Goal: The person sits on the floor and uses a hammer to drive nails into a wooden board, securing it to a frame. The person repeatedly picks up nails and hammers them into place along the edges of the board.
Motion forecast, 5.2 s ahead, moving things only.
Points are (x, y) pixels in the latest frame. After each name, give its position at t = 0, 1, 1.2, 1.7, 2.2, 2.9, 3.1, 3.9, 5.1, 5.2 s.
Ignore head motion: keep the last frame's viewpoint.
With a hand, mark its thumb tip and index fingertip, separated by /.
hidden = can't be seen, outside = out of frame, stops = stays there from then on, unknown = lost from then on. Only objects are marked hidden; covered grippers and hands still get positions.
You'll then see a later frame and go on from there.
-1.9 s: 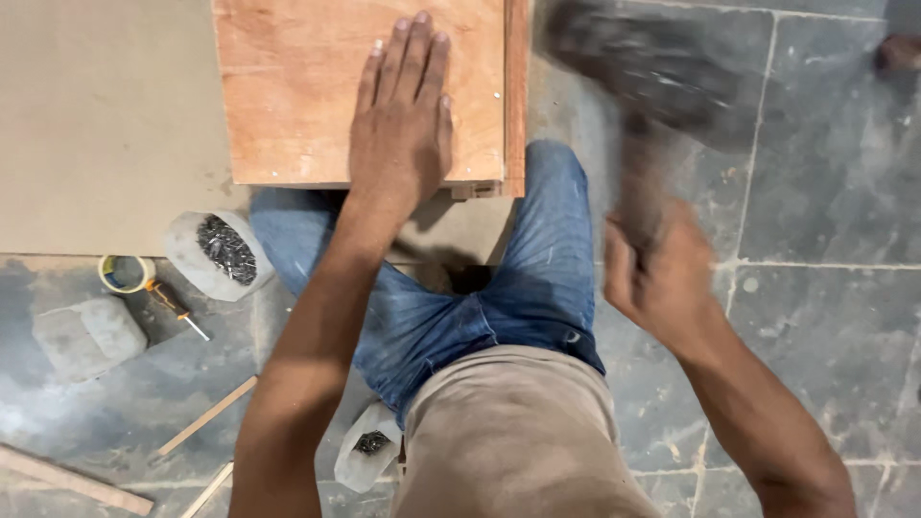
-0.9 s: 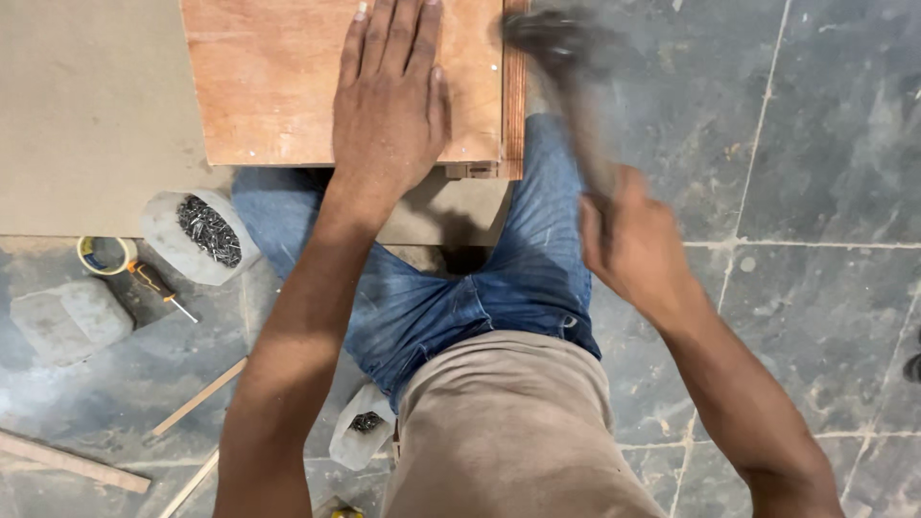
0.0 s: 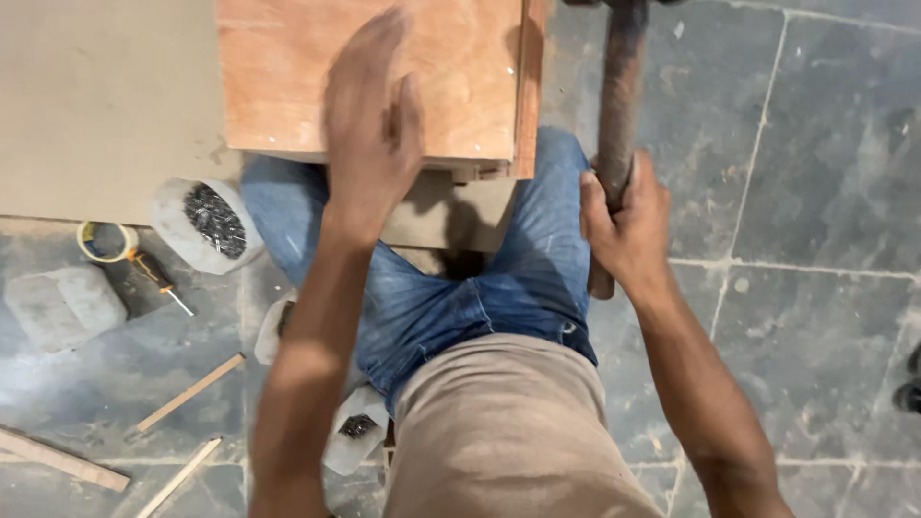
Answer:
ball-peen hammer with wooden handle: (619, 108) (636, 138) (648, 135) outside outside outside outside outside outside outside
small steel nail: hidden hidden (143, 285) outside outside outside outside outside outside outside
left hand: (403, 77)/(390, 19) (227, 224)/(230, 223) (197, 232)/(196, 226) outside outside outside outside outside outside outside
right hand: (589, 172)/(606, 171) (597, 196)/(602, 199) (609, 190)/(611, 192) outside outside outside outside outside outside outside

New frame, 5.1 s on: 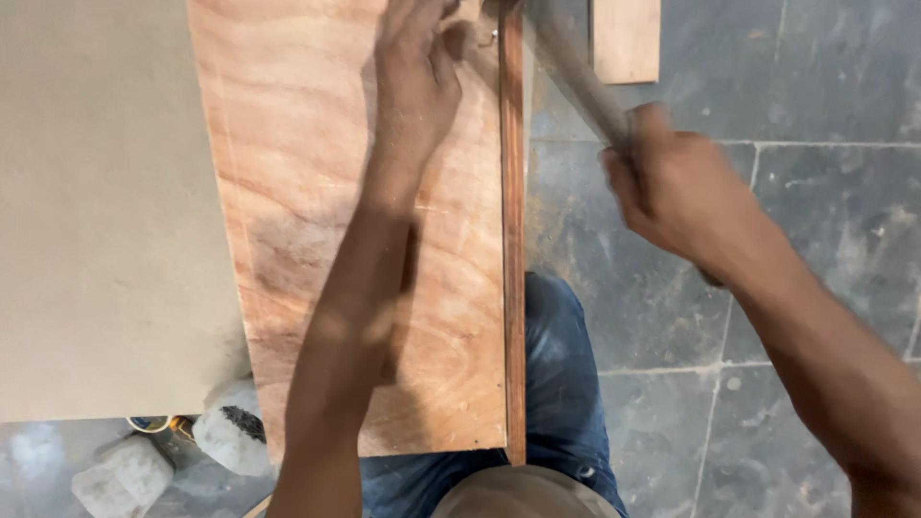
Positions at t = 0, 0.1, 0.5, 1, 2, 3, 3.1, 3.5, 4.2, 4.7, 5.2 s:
ball-peen hammer with wooden handle: (593, 101) (619, 94) (636, 98) (690, 105) (591, 115) (568, 136) (598, 138) (572, 133) (622, 297) (602, 392) (607, 402)
left hand: (428, 39)/outside (428, 45)/outside (433, 52)/(451, 6) (438, 32)/outside (433, 62)/(448, 57) (445, 125)/(435, 71) (447, 121)/(437, 66) (442, 128)/(431, 65) (210, 358)/(183, 343) (265, 414)/(255, 413) (253, 420)/(254, 415)
right hand: (620, 146)/(650, 132) (622, 149)/(656, 133) (630, 154)/(661, 141) (634, 163)/(669, 147) (596, 177)/(612, 158) (573, 178)/(597, 167) (596, 178)/(620, 169) (575, 177)/(596, 164) (594, 320)/(598, 315) (573, 415)/(576, 414) (580, 429)/(583, 429)

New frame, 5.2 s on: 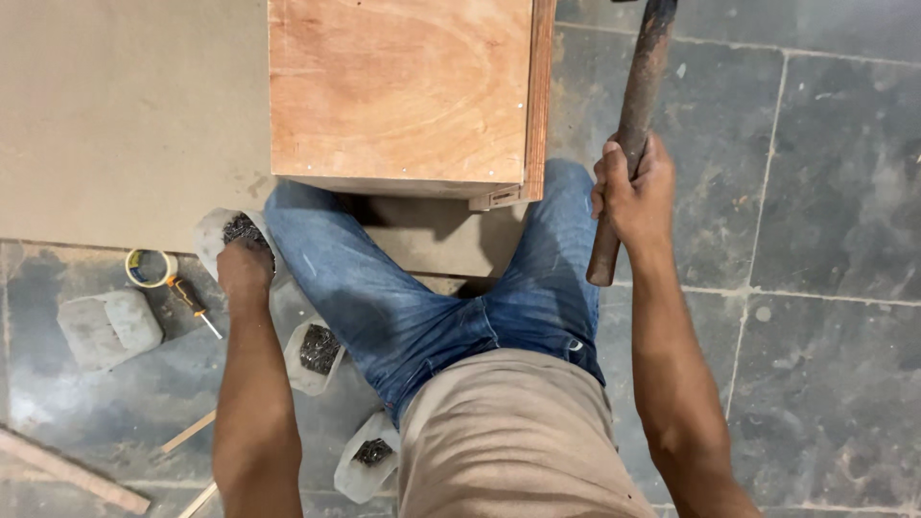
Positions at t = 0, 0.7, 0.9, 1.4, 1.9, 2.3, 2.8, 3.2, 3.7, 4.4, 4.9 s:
ball-peen hammer with wooden handle: (640, 94) (624, 88) (623, 68) (636, 47) (633, 26) (645, 17) outside outside outside outside outside
small steel nail: hidden (216, 204) (254, 166) (374, 48) outside outside outside outside stops
left hand: (257, 249)/(259, 251) (206, 206)/(217, 212) (324, 90)/(321, 79) (374, 52)/(368, 35) outside outside outside outside outside outside outside
right hand: (609, 142)/(612, 149) (596, 131)/(599, 139) (596, 115)/(597, 123) (608, 99)/(612, 107) (610, 77)/(613, 85) (621, 69)/(622, 77) (635, 32)/(637, 38) outside outside outside outside

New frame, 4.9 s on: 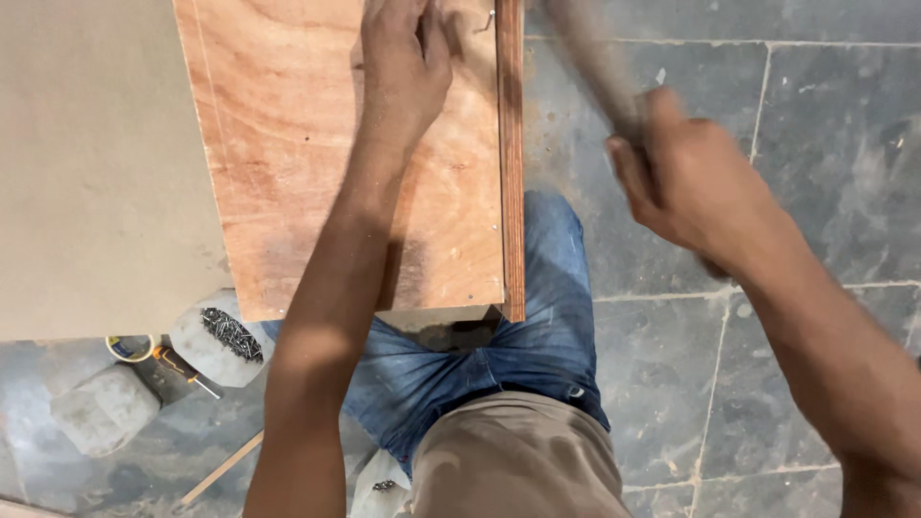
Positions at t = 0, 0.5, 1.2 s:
ball-peen hammer with wooden handle: (612, 89) (613, 88) (577, 103)
left hand: (439, 12)/outside (426, 20)/outside (423, 29)/outside
right hand: (623, 137)/(660, 122) (620, 145)/(646, 134) (600, 149)/(619, 132)

